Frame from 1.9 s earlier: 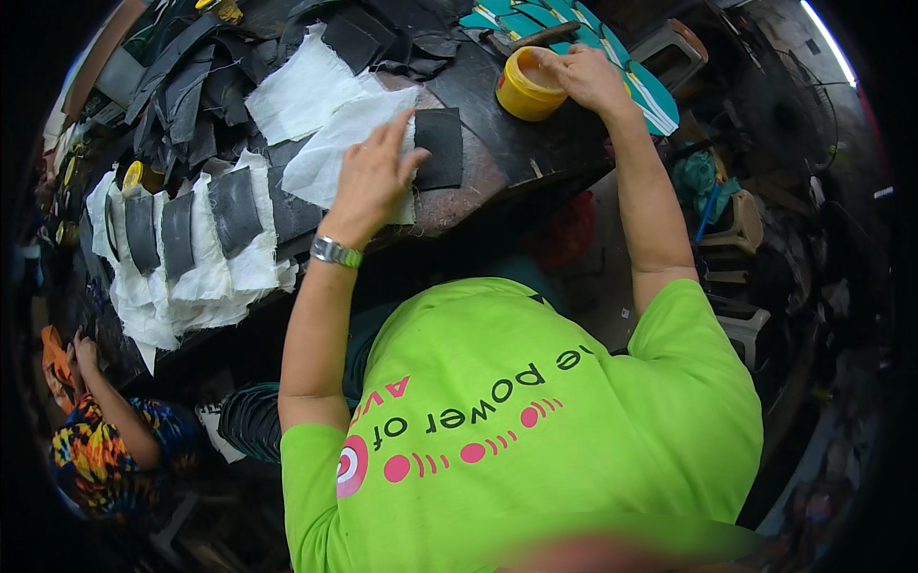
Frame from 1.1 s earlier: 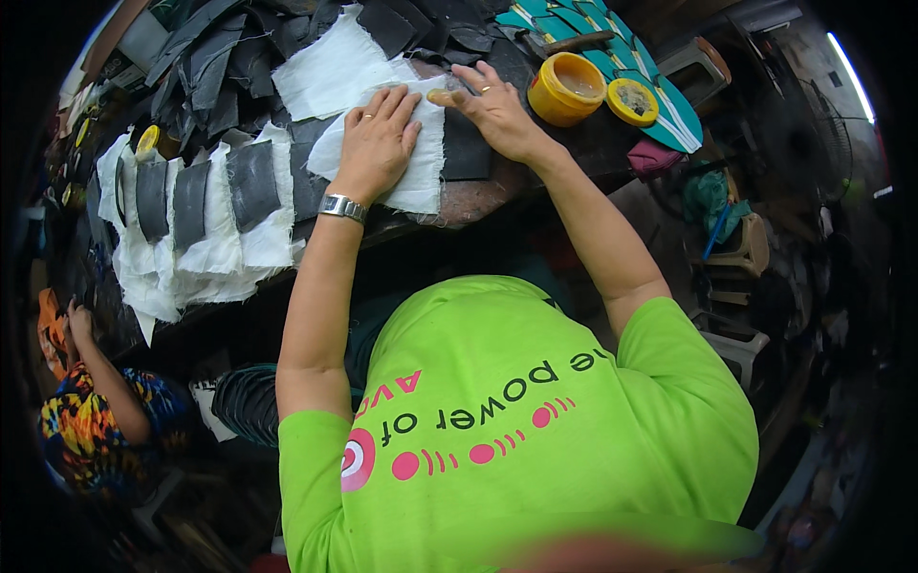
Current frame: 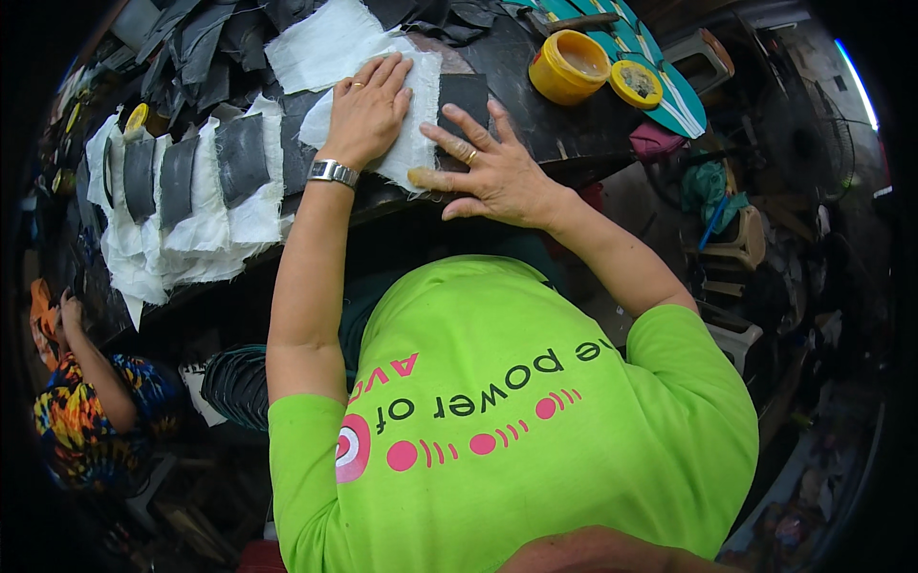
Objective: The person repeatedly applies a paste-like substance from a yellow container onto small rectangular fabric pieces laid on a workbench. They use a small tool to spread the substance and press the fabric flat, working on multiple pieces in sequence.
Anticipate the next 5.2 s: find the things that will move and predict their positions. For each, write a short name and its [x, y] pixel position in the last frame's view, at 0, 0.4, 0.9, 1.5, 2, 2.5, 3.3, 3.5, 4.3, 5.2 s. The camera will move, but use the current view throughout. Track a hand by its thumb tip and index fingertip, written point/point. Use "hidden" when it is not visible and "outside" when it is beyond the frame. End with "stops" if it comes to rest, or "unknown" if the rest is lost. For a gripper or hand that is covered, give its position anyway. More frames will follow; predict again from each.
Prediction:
right hand: [443, 219]/[414, 183] [559, 70]/[556, 59] [581, 58]/[608, 78] [449, 118]/[441, 75] [465, 183]/[436, 150] [473, 116]/[466, 81] [470, 166]/[452, 123] [483, 197]/[457, 154] [470, 112]/[493, 67] [452, 108]/[458, 70]

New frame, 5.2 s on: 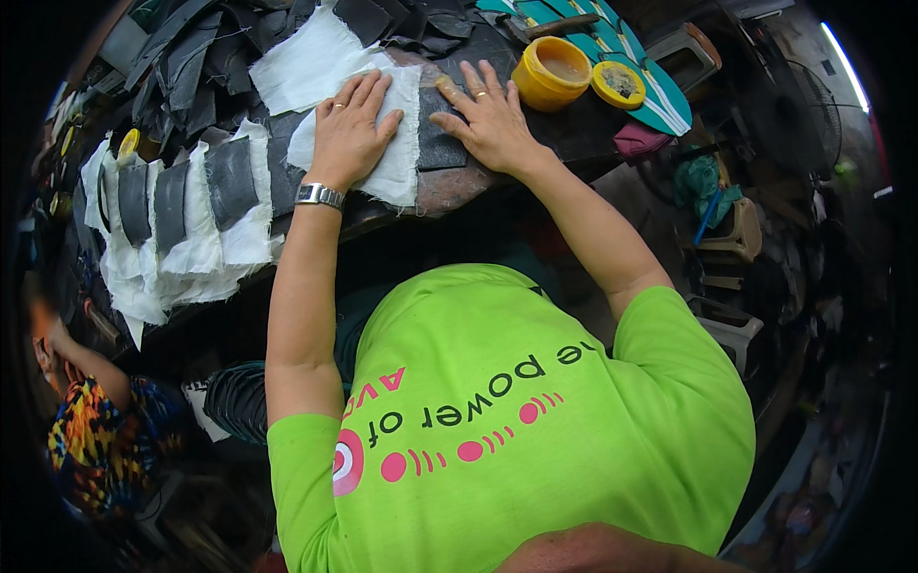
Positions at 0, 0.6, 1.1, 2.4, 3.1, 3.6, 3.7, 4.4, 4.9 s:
white fabric piece with black end: [387, 140] [387, 140] [387, 140] [387, 140] [387, 140] [387, 140] [373, 136] [320, 65] [222, 200]
left hand: [395, 115]/[385, 77] [406, 114]/[395, 80] [383, 161]/[377, 125] [378, 262]/[368, 220] [381, 256]/[373, 218] [338, 120]/[329, 94] [333, 112]/[327, 85] [242, 44]/[237, 4] [172, 183]/[157, 148]
right hand: [434, 121]/[439, 82] [455, 97]/[473, 36] [768, 131]/[801, 152] [822, 280]/[834, 288] [478, 122]/[458, 70] [466, 99]/[452, 50] [467, 97]/[453, 48] outside [289, 114]/[264, 101]

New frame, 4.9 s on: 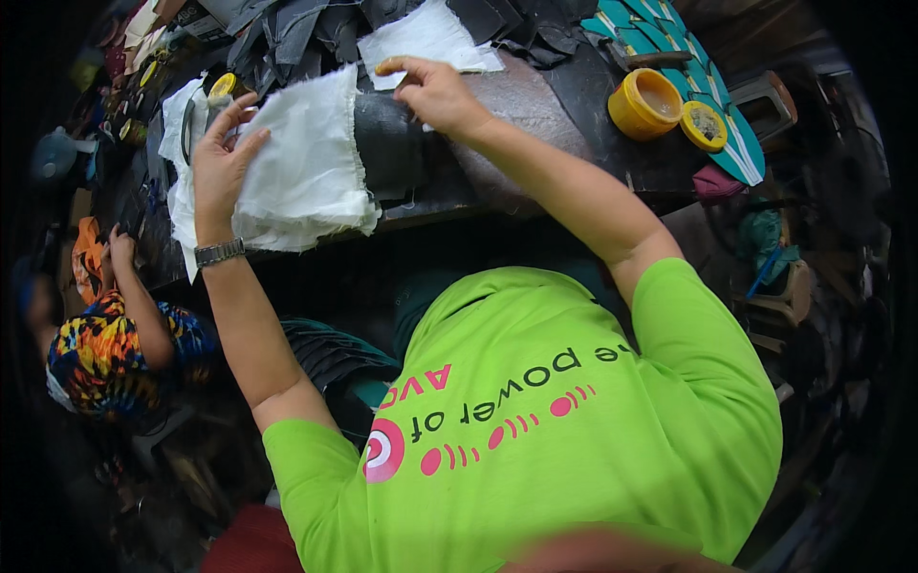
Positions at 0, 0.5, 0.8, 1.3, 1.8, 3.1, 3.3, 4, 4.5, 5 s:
white fabric piece with black end: [427, 36] [427, 36] [427, 36] [435, 31] [475, 135] [485, 140] stops
left hand: [267, 131]/[256, 95] [235, 109]/[219, 87] [439, 166]/[437, 133] [492, 213]/[496, 178] [525, 173]/[520, 127] [503, 113]/[507, 80] [515, 113]/[508, 78] [509, 126]/[500, 90] [498, 124]/[484, 83] [518, 181]/[496, 120]
right hand: [397, 92]/[373, 74] [492, 26]/outside [481, 14]/outside [520, 16]/outside [606, 139]/[638, 82] [713, 116]/[694, 106] [636, 88]/[652, 89] [593, 99]/[547, 107] [503, 113]/[498, 82] [522, 128]/[501, 107]

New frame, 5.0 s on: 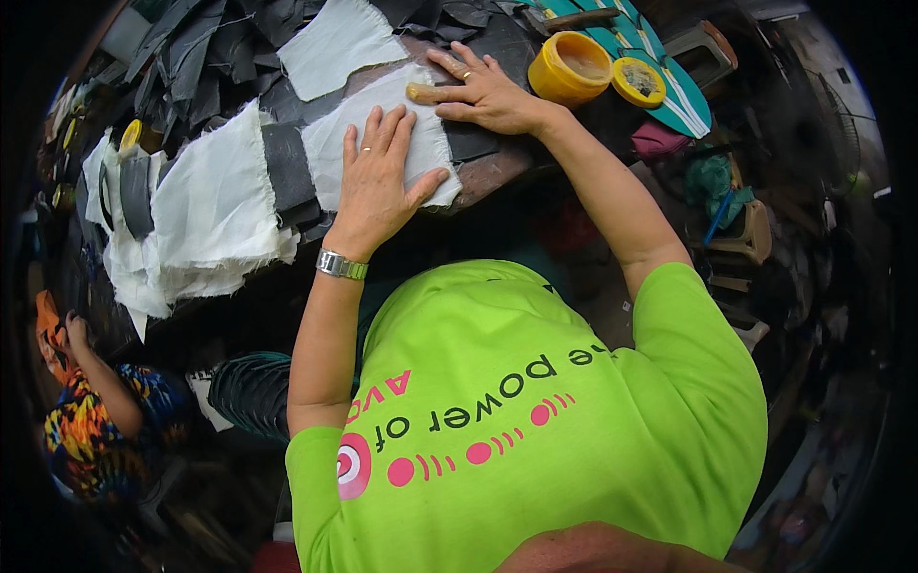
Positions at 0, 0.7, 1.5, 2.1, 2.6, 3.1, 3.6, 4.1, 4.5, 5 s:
left hand: [440, 173]/[407, 112] [442, 193]/[435, 180] [409, 146]/[410, 129] [397, 127]/[392, 93] [402, 127]/[397, 91] [402, 129]/[397, 93] [401, 129]/[395, 92] [413, 128]/[395, 88] stops
right hand: [438, 115]/[413, 96] [453, 156]/[425, 132] [474, 219]/[439, 188] [581, 51]/[592, 38] [587, 93]/[604, 111] [451, 120]/[436, 86] [478, 189]/[448, 167] [476, 120]/[460, 85] [508, 171]/[476, 141] [452, 119]/[435, 97]

